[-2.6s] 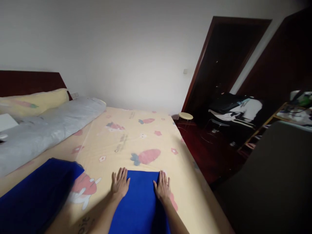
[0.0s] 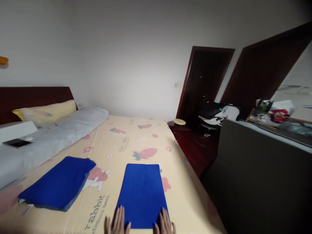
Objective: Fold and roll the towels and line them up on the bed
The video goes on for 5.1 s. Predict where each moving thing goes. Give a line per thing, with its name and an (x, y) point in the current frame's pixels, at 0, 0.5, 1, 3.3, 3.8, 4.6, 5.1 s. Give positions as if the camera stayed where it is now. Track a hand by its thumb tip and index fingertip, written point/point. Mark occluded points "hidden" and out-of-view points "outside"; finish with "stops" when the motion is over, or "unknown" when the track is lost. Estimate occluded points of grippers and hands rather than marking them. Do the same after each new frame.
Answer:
blue towel: (142, 196) (143, 194) (142, 194) hidden (142, 192) (143, 189) (143, 188)
left hand: (127, 222)/(126, 208) (130, 212)/(132, 199) (128, 211)/(132, 199) unknown

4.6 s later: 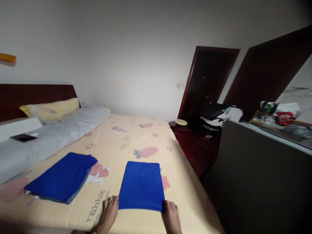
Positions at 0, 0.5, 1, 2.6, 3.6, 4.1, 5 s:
left hand: (118, 203)/(119, 200) (123, 201)/(121, 198) (137, 215)/(143, 203) (111, 209)/(122, 201) unknown
right hand: (167, 208)/(163, 204) (160, 204)/(161, 203) (143, 214)/(142, 201) (165, 211)/(158, 205) (165, 212)/(162, 211) (145, 218)/(140, 205) (154, 217)/(156, 202)

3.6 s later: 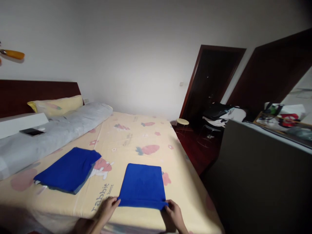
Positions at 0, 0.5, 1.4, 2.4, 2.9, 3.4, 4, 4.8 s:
right hand: (166, 205)/(163, 205) (146, 210)/(142, 198) (155, 210)/(157, 196) (143, 202)/(142, 191) (153, 198)/(155, 188) (155, 204)/(156, 192) (164, 207)/(160, 202) (149, 200)/(145, 190)

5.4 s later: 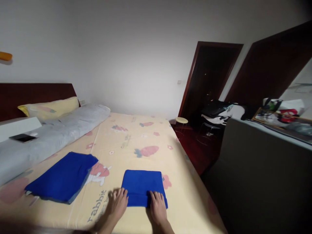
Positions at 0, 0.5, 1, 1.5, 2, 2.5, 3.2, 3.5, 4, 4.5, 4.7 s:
left hand: (127, 197)/(129, 193) (128, 200)/(128, 189) (133, 195)/(135, 185) (139, 202)/(142, 190) (127, 202)/(133, 190) (118, 202)/(126, 197) (137, 207)/(142, 197) (129, 202)/(130, 190) (136, 195)/(137, 186) (134, 190)/(132, 181) (139, 204)/(143, 192)
right hand: (151, 201)/(148, 193) (153, 199)/(155, 190) (151, 194)/(153, 185) (148, 203)/(147, 191) (156, 204)/(155, 191) (165, 204)/(160, 201) (144, 208)/(141, 197) (152, 203)/(154, 190) (145, 195)/(145, 187) (149, 190)/(153, 181) (142, 208)/(140, 195)

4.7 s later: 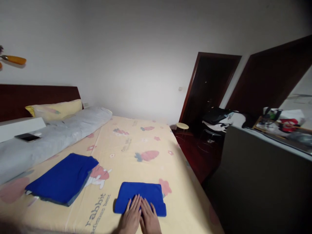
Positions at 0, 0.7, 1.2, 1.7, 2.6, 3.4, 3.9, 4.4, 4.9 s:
left hand: (138, 211)/(142, 198) (118, 212)/(126, 201) (118, 207)/(122, 202) (131, 218)/(137, 198) (125, 211)/(131, 195) (116, 200)/(119, 195) (126, 211)/(130, 194) (121, 207)/(126, 193) (116, 204)/(121, 197)
right hand: (141, 216)/(139, 201) (159, 212)/(155, 204) (158, 210)/(155, 205) (142, 211)/(140, 198) (150, 205)/(150, 192) (153, 201)/(150, 193) (144, 210)/(144, 193) (151, 205)/(150, 191) (156, 198)/(153, 193)

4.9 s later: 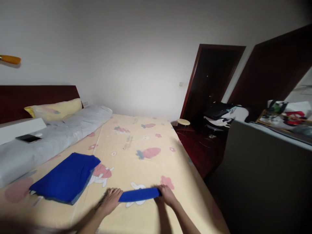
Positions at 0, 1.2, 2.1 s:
blue towel: (140, 194) (157, 206) (182, 164)
left hand: (119, 200)/(123, 194) (145, 226)/(147, 205) (133, 219)/(135, 204)
right hand: (158, 195)/(155, 190) (158, 197)/(158, 188) (188, 149)/(190, 147)

